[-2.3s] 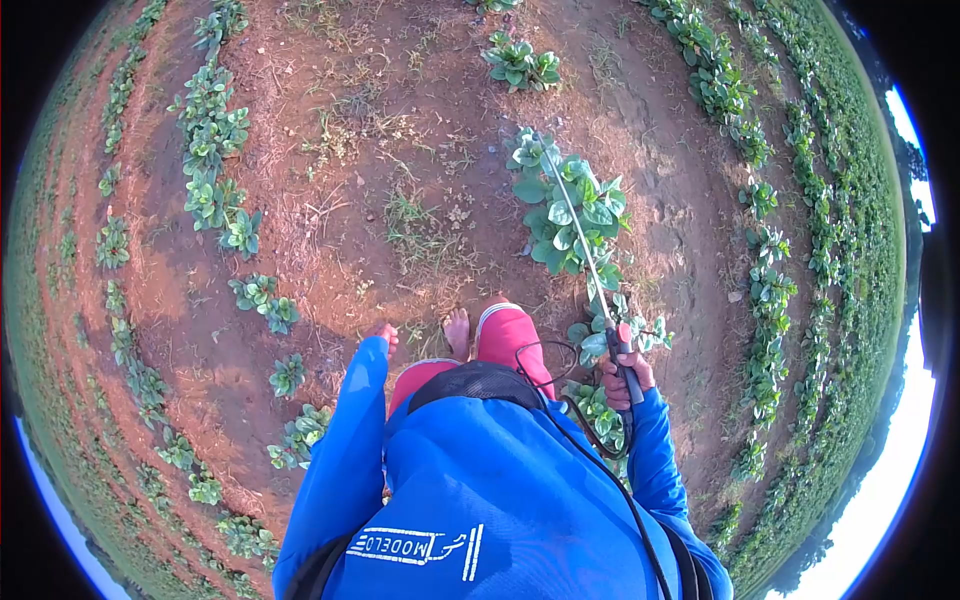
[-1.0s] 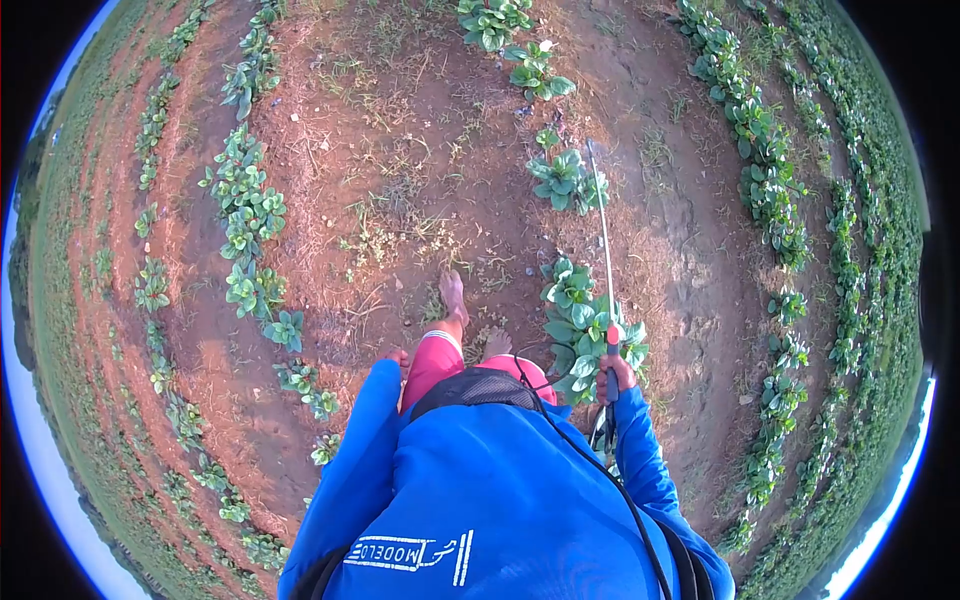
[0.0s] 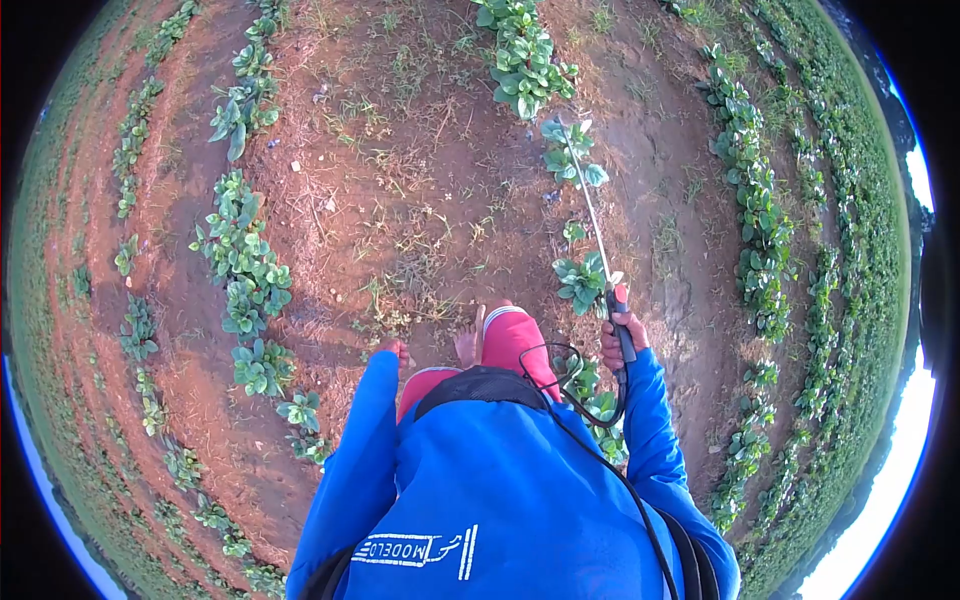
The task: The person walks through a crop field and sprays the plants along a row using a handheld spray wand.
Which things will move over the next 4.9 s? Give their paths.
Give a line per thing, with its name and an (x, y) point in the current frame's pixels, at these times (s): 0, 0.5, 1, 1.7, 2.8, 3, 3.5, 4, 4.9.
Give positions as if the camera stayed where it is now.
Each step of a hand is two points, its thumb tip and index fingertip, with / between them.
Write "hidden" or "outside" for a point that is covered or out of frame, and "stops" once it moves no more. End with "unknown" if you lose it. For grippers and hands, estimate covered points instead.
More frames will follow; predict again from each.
metal spray wand with red and black handle: (598, 240) (558, 159) (553, 37) outside outside outside outside outside outside
left hand: (398, 346)/(402, 346) (460, 79)/(420, 93) outside outside (313, 60)/(309, 69) (294, 89)/(291, 98) (318, 11)/(318, 18) (335, 9)/(332, 16) outside
right hand: (619, 313)/(613, 330) (584, 224)/(582, 240) (585, 106)/(581, 120) (482, 65)/(484, 76) outside outside outside outside outside

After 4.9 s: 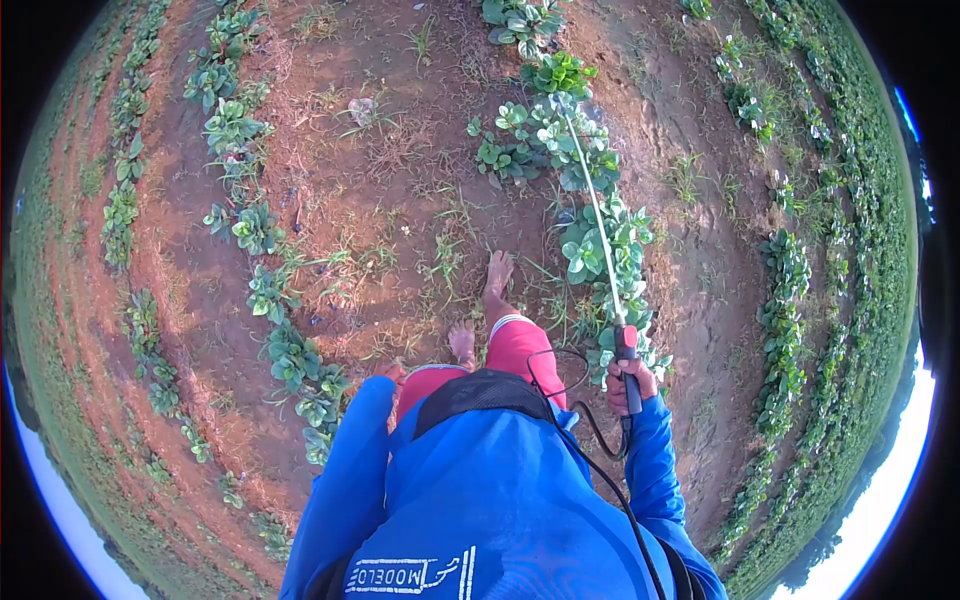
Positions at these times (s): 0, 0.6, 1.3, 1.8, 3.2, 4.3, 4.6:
metal spray wand with red and black handle: (607, 252) (605, 195) (605, 71) outside outside outside outside
left hand: (399, 362)/(402, 372) (416, 221)/(419, 233) (377, 206)/(380, 216) (331, 127)/(331, 133) (326, 23)/(330, 29) outside (298, 5)/(299, 11)
right hand: (625, 360)/(621, 374) (659, 296)/(660, 309) (655, 144)/(643, 156) outside/(562, 5) outside outside outside

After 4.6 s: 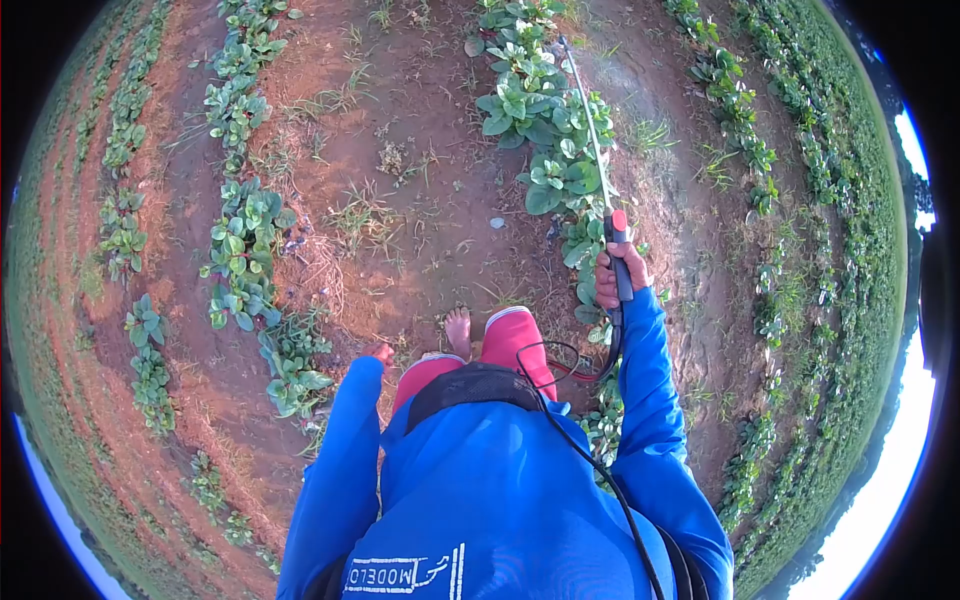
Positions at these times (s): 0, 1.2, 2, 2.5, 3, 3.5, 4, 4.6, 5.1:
metal spray wand with red and black handle: (602, 169) (644, 82) (544, 50) outside outside outside outside outside outside
left hand: (386, 343)/(390, 353) (415, 153)/(419, 164) (400, 110)/(403, 120) (359, 63)/(362, 73) (346, 84)/(350, 91) (330, 24)/(332, 30) (330, 9)/(331, 14) outside outside
right hand: (614, 244)/(609, 263) (673, 152)/(662, 160) (580, 97)/(586, 116) outside outside outside outside outside outside

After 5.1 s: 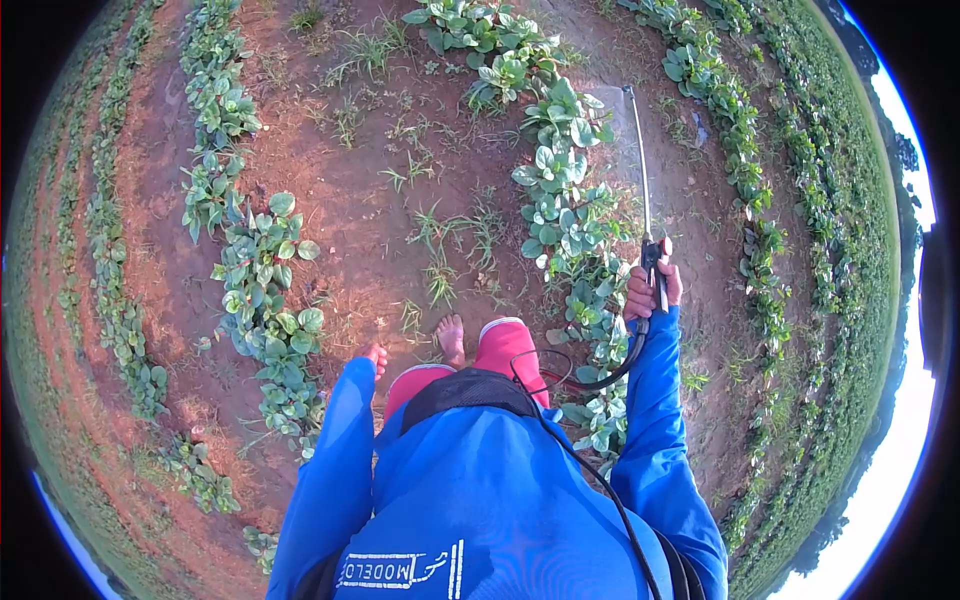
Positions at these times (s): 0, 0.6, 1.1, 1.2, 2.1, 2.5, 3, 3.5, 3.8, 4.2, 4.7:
metal spray wand with red and black handle: (645, 198) (531, 141) (619, 64) (608, 40) outside outside outside outside outside outside outside
left hand: (378, 347)/(382, 354) (373, 293)/(378, 301) (359, 184)/(365, 194) (360, 182)/(365, 191) (321, 111)/(327, 120) (286, 112)/(289, 120) (299, 86)/(302, 91) (283, 29)/(285, 34) (287, 26)/(289, 31) (291, 17)/(295, 23) outside
right hand: (666, 263)/(650, 278) (562, 220)/(561, 235) (636, 100)/(623, 105) (629, 79)/(617, 84) (452, 8)/(455, 15) outside outside outside outside outside outside

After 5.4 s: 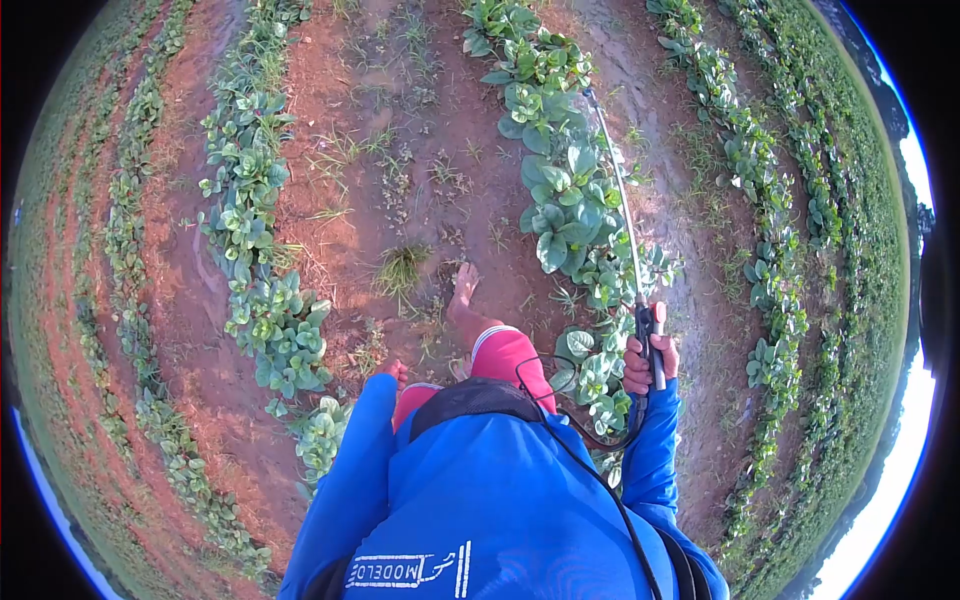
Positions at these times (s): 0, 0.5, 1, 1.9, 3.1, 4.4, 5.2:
metal spray wand with red and black handle: (631, 237) (579, 118) (542, 46) outside outside outside outside
left hand: (397, 362)/(403, 370) (357, 252)/(361, 265) (348, 200)/(349, 208) (349, 53)/(352, 60) outside outside outside
right hand: (659, 335)/(643, 349) (579, 203)/(579, 214) (547, 78)/(549, 93) outside outside outside outside

